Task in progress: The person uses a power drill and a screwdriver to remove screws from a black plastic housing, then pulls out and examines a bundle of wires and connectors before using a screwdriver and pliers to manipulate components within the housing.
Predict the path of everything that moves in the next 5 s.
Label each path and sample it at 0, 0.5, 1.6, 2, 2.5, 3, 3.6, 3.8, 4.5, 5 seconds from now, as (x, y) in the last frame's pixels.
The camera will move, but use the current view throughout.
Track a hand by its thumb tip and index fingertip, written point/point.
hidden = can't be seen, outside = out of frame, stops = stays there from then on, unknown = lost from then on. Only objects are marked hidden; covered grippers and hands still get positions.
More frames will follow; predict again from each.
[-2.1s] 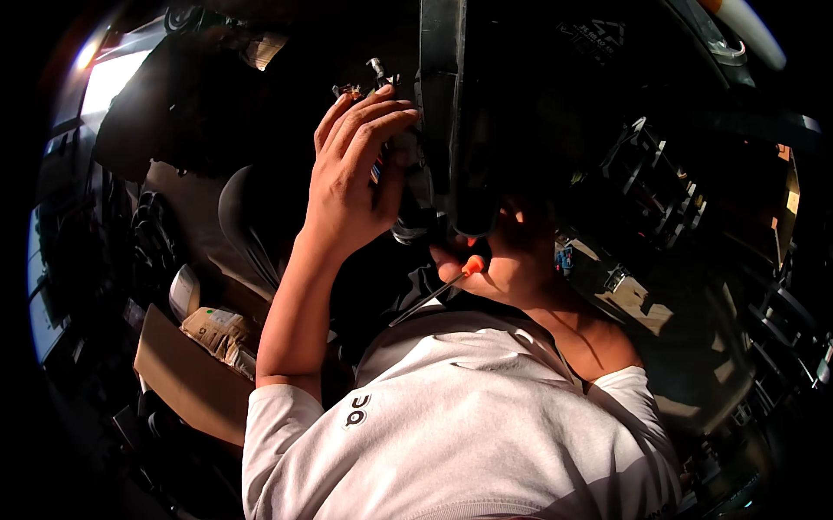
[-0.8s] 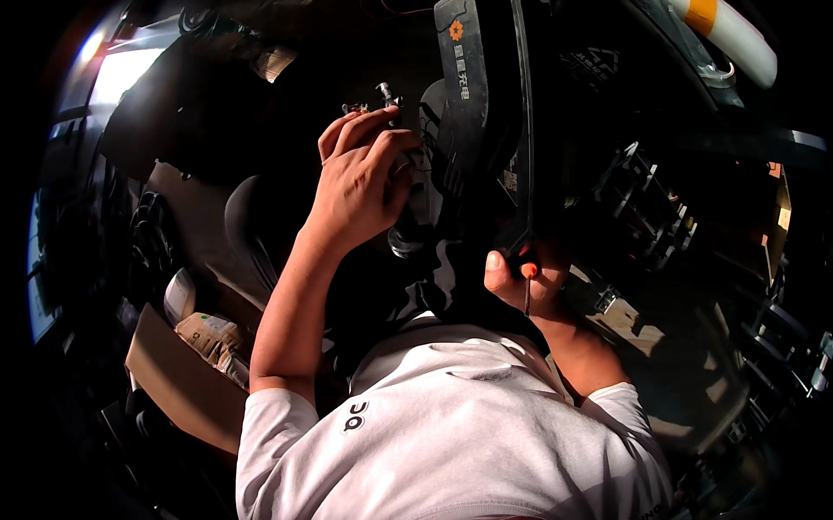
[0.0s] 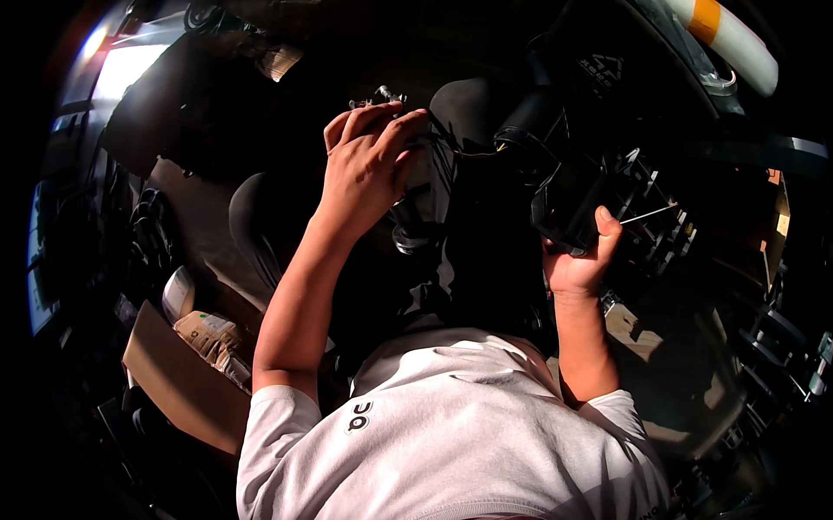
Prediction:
black plastic charging gun housing: (549, 162) (568, 172) (573, 171) (577, 184) (579, 181) (577, 182) (542, 149) (504, 128) (400, 140) (391, 159)
orange-handled screwdriver: (630, 220) (638, 219) (634, 203) (619, 190) (622, 189) (622, 191) (598, 194) (565, 170) (443, 111) (424, 138)
bundle of colored wires with connectors: (406, 169) (417, 172) (426, 185) (446, 183) (437, 184) (437, 185) (386, 221) (395, 235) (350, 208) (381, 214)
left hand: (415, 149)/(424, 117) (435, 135)/(461, 111) (452, 141)/(455, 128) (470, 143)/(471, 133) (469, 137)/(468, 129) (469, 138)/(469, 129) (383, 190)/(390, 177) (388, 206)/(390, 192) (342, 161)/(335, 163) (369, 175)/(363, 180)
right hand: (606, 210)/(572, 191) (617, 207)/(581, 193) (615, 195)/(590, 192) (607, 205)/(591, 204) (614, 203)/(590, 201) (610, 199)/(589, 193) (574, 193)/(564, 223) (520, 176)/(521, 207) (413, 116)/(416, 131) (407, 143)/(409, 157)

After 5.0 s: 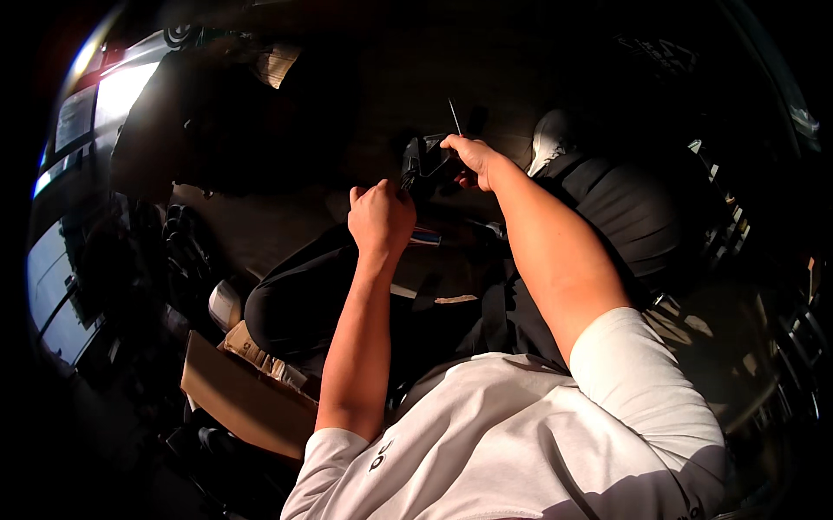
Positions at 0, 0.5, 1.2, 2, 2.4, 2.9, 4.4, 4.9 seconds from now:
orange-handled screwdriver: (459, 131) (499, 146) hidden hidden (506, 160) (506, 160) hidden hidden
bundle of colored wires with connectors: (420, 235) (426, 243) (398, 223) (403, 249) (425, 246) (433, 250) (446, 259) (452, 261)
green-handled wire stripper pliers: hidden hidden hidden hidden (757, 333) (496, 153) (431, 154) (434, 150)
left hand: (401, 193)/(396, 197) (405, 199)/(398, 204) (391, 182)/(382, 188) (389, 208)/(386, 209) (402, 206)/(395, 210) (410, 206)/(403, 210) (436, 211)/(417, 214) (447, 217)/(422, 219)
right hand: (441, 141)/(445, 155) (492, 152)/(499, 158) (680, 214)/(680, 212) (665, 257)/(658, 269) (736, 335)/(741, 313) (533, 194)/(519, 190) (457, 116)/(428, 192) (454, 119)/(438, 173)

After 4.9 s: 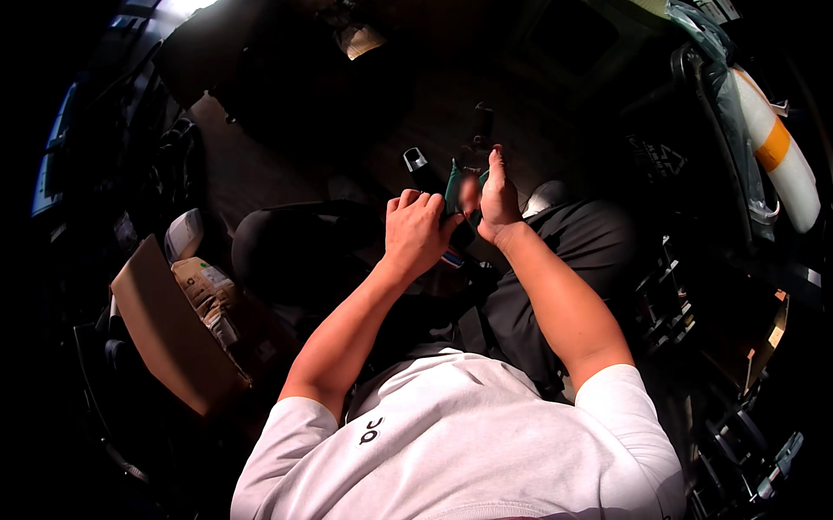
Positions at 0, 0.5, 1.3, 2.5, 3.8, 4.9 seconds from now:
green-handled wire stripper pliers: (474, 162) (463, 157) (464, 157) (467, 155) (466, 158) (468, 188)
left hand: (459, 219)/(439, 212) (480, 238)/(435, 209) (475, 221)/(446, 205) (476, 220)/(447, 204) (459, 205)/(445, 205) (440, 186)/(438, 204)
right hand: (499, 146)/(469, 181) (491, 144)/(457, 181) (498, 140)/(438, 172) (488, 138)/(443, 170) (465, 189)/(462, 173) (477, 204)/(482, 178)

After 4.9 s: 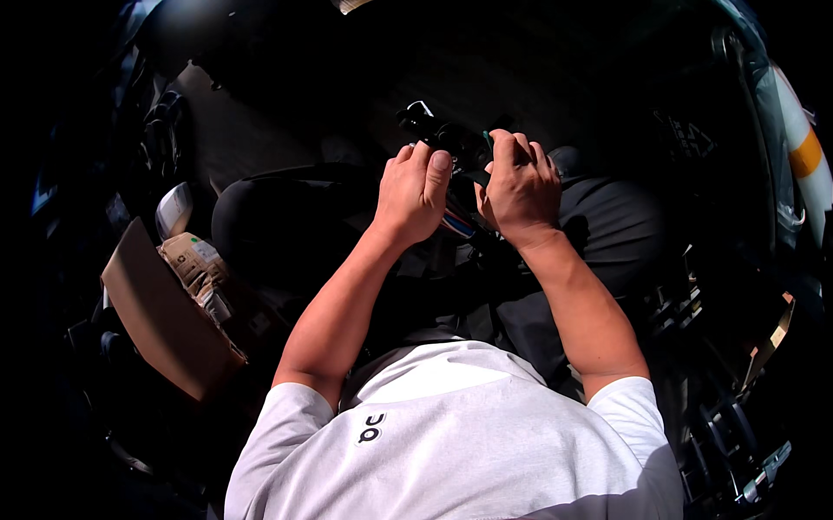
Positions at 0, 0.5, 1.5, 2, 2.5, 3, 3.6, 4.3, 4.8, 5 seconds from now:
bundle of colored wires with connectors: (454, 221) (456, 218) (436, 235) (456, 211) (439, 226) (424, 237) stops
green-handled wire stripper pliers: (476, 152) (470, 152) (480, 188) (480, 166) (500, 182) (490, 185) (455, 175) stops
left hand: (444, 150)/(441, 169) (443, 155)/(445, 158) (416, 196)/(419, 174) (446, 162)/(451, 141) (425, 183)/(431, 153) (411, 201)/(422, 166) (411, 197)/(427, 168) stops
right hand: (486, 170)/(494, 141) (487, 158)/(492, 137) (515, 205)/(510, 166) (506, 175)/(510, 143) (520, 206)/(530, 179) (521, 200)/(518, 162) (478, 178)/(477, 144) (467, 178)/(471, 145) stops

